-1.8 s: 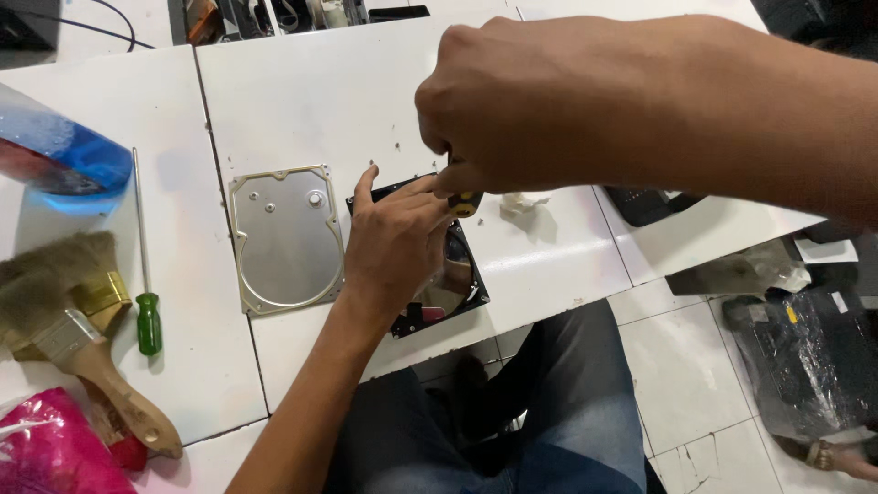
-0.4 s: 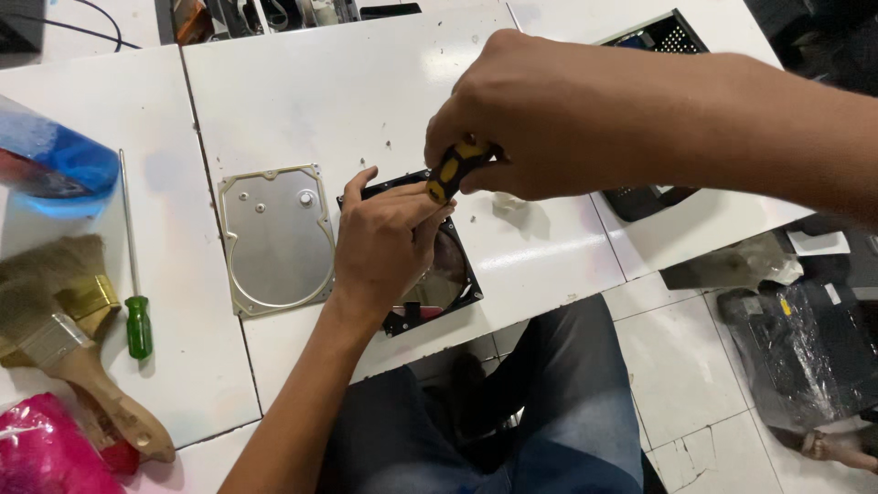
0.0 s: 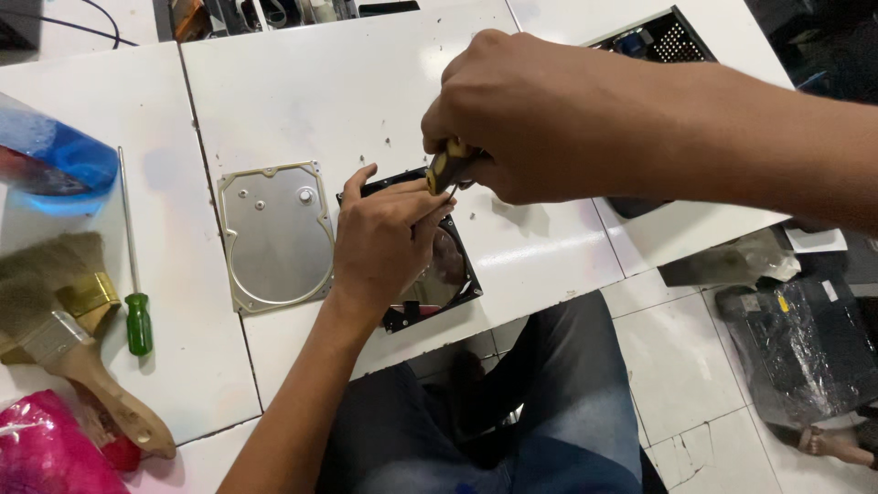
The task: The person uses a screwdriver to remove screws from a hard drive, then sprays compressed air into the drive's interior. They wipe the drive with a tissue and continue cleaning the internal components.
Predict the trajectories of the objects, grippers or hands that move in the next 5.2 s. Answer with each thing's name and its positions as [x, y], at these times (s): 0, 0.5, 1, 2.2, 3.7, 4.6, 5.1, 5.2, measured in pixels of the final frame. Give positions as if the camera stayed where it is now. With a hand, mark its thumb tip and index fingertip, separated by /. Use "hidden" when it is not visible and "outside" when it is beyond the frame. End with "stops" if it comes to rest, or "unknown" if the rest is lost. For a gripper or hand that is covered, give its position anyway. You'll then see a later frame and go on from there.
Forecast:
yellow and black folding screwdriver set: [450, 162] [462, 178] [467, 163] [383, 150] [338, 155] [357, 183] [388, 156] [403, 156]
open black hard drive: [428, 255] [427, 254] [415, 251] stops
silver hard drive cover: [276, 236] [276, 236] [276, 236] [225, 221] stops
left hand: [447, 200]/[440, 214] [444, 204]/[446, 207] [367, 201]/[380, 146] [330, 189]/[340, 176] [341, 202]/[351, 186] [348, 200]/[352, 186] stops
right hand: [465, 168]/[475, 170] [501, 166]/[484, 177] [495, 191]/[450, 150] [395, 184]/[358, 133] [326, 176]/[366, 149] [367, 203]/[345, 178] [379, 177]/[374, 147] [401, 192]/[384, 155]

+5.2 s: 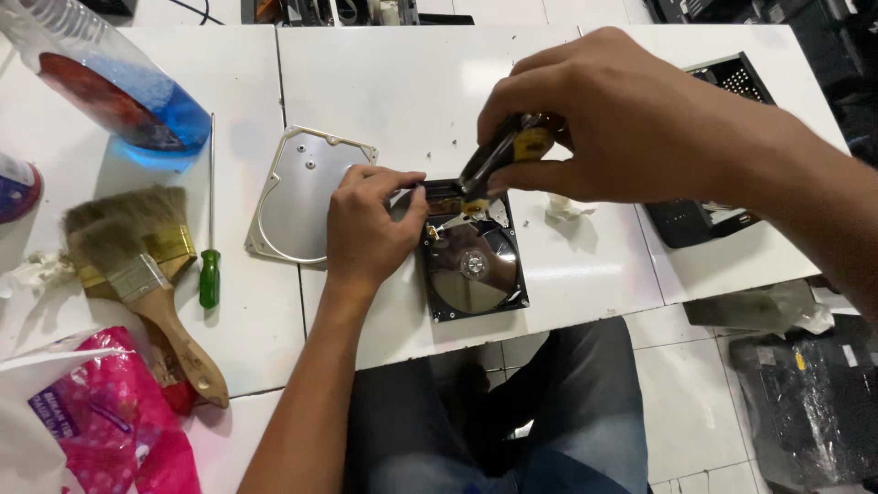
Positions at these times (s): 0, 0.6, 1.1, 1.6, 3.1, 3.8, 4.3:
yellow and black folding screwdriver set: [505, 155] [529, 221] [574, 215] [580, 215] [463, 114] [456, 118] [457, 124]
open black hard drive: [471, 250] [455, 235] [465, 234] [470, 234] [456, 229] stops
left hand: [419, 191]/[424, 178] [404, 179]/[408, 159] [488, 240]/[487, 195] [490, 237]/[489, 198] [404, 174]/[388, 145] [408, 178]/[395, 139] [393, 172]/[377, 135]
right hand: [497, 188]/[486, 152] [518, 256]/[511, 208] [565, 242]/[562, 194] [567, 244]/[571, 200] [468, 111]/[483, 132] [468, 114]/[482, 133] [444, 161]/[462, 141]

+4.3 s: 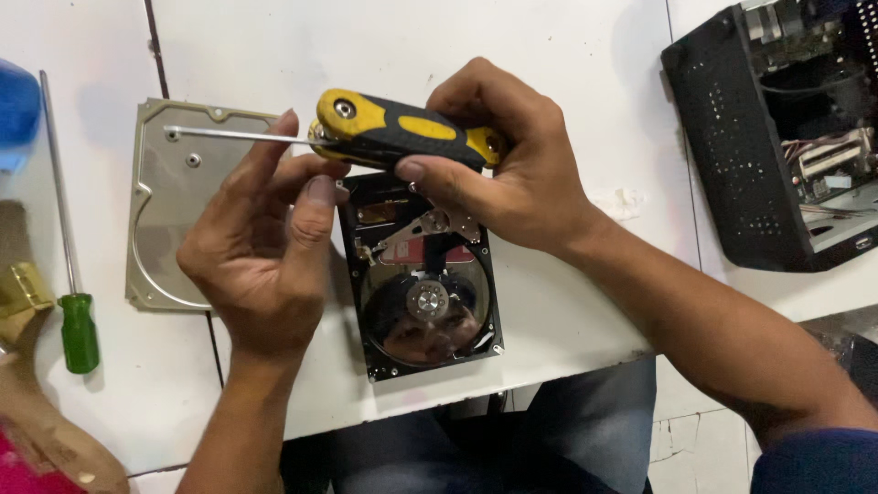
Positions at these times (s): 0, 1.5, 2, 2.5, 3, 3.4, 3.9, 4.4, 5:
yellow and black folding screwdriver set: [407, 133] [436, 114] [431, 117] [441, 89] [457, 99] [469, 97] stops
blue aerosol can with red straw: outside outside outside outside outside outside hidden [771, 427] outside
left hand: [323, 184]/[288, 123] [477, 341]/[484, 321] [481, 344]/[484, 321] [440, 319]/[435, 311] [31, 415]/outside outside unknown
right hand: [404, 168]/[437, 127] [416, 150]/[460, 117] [412, 154]/[453, 116] [426, 106]/[446, 62] [436, 136]/[456, 51] [72, 302]/[17, 214] unknown

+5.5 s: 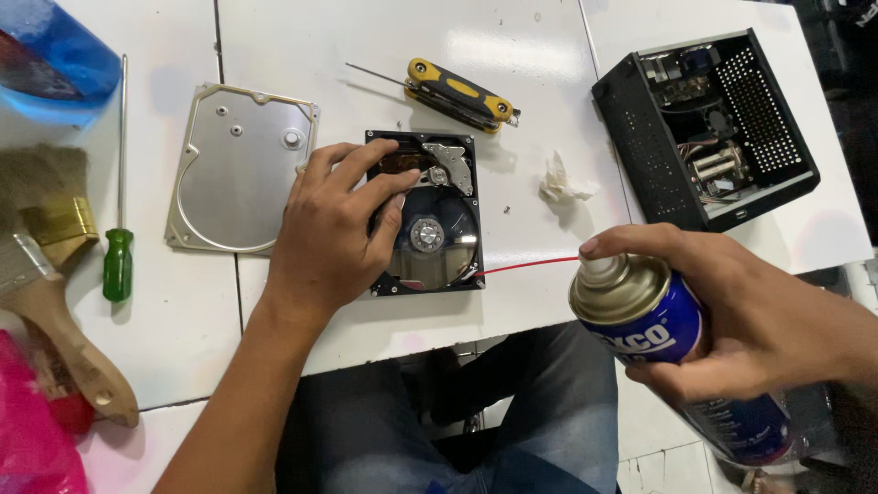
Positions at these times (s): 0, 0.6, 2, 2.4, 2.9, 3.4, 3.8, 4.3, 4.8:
blue aerosol can with red straw: [675, 357] [664, 353] [641, 390] [634, 387] [633, 383] [647, 378] [630, 347] [618, 349] [611, 348]
left hand: [394, 200]/[412, 175] [391, 200]/[412, 175] [390, 199]/[411, 175] [389, 198]/[412, 174] [391, 199]/[413, 172] [391, 198]/[413, 169] [388, 190]/[394, 151] [381, 184]/[391, 141] [378, 185]/[390, 148]
right hand: [634, 374]/[591, 246] [633, 383]/[596, 260] [617, 435]/[576, 367] [610, 424]/[572, 362] [612, 429]/[570, 360] [627, 418]/[588, 343] [574, 370]/[529, 254] [580, 363]/[563, 240] [573, 360]/[557, 246]

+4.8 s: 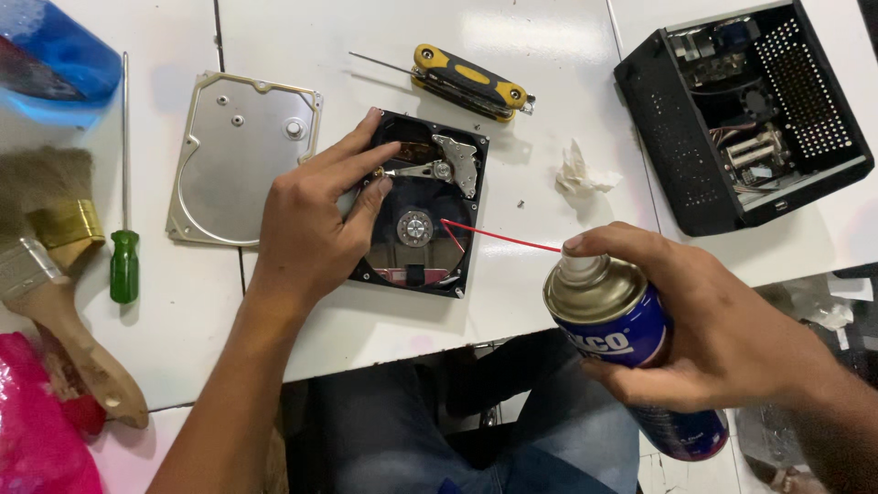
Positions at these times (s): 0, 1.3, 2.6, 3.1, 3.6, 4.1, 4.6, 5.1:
blue aerosol can with red straw: [634, 354] [625, 406] [596, 430] [587, 441] [555, 418] [652, 405] [619, 426] outside
left hand: [385, 182]/[396, 143] [362, 168]/[383, 129] [357, 167]/[380, 128] [352, 163]/[374, 122] [336, 152]/[355, 109] [336, 149]/[356, 108] [297, 136]/[319, 92] [274, 127]/[290, 81]
right hand: [592, 368]/[575, 246] [574, 405]/[529, 289] [546, 408]/[498, 281] [551, 398]/[508, 249] [526, 362]/[482, 220] [583, 356]/[543, 214] [531, 344]/[483, 195] [537, 371]/[492, 170]

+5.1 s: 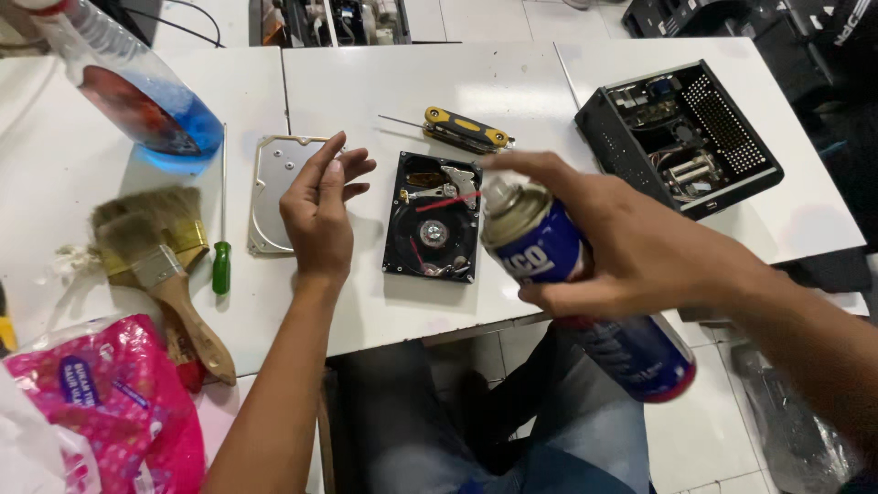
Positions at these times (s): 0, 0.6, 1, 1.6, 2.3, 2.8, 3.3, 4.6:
blue aerosol can with red straw: [579, 284] hidden outside outside outside stops
small crumpled white tissue: [553, 193] [553, 193] [553, 193] [553, 193] [553, 193] [553, 193] [476, 217] [467, 208]
left hand: [333, 165]/[342, 135] [200, 286]/[79, 239] [101, 319]/[82, 300] [45, 437]/outside [436, 295]/[378, 225] [477, 292]/[415, 180] [478, 282]/[410, 188] [456, 268]/[414, 217]
right hand: [523, 299]/[483, 171] outside outside outside [481, 138]/[478, 110] [542, 213]/[523, 179] [472, 225]/[463, 216] [476, 218]/[478, 211]

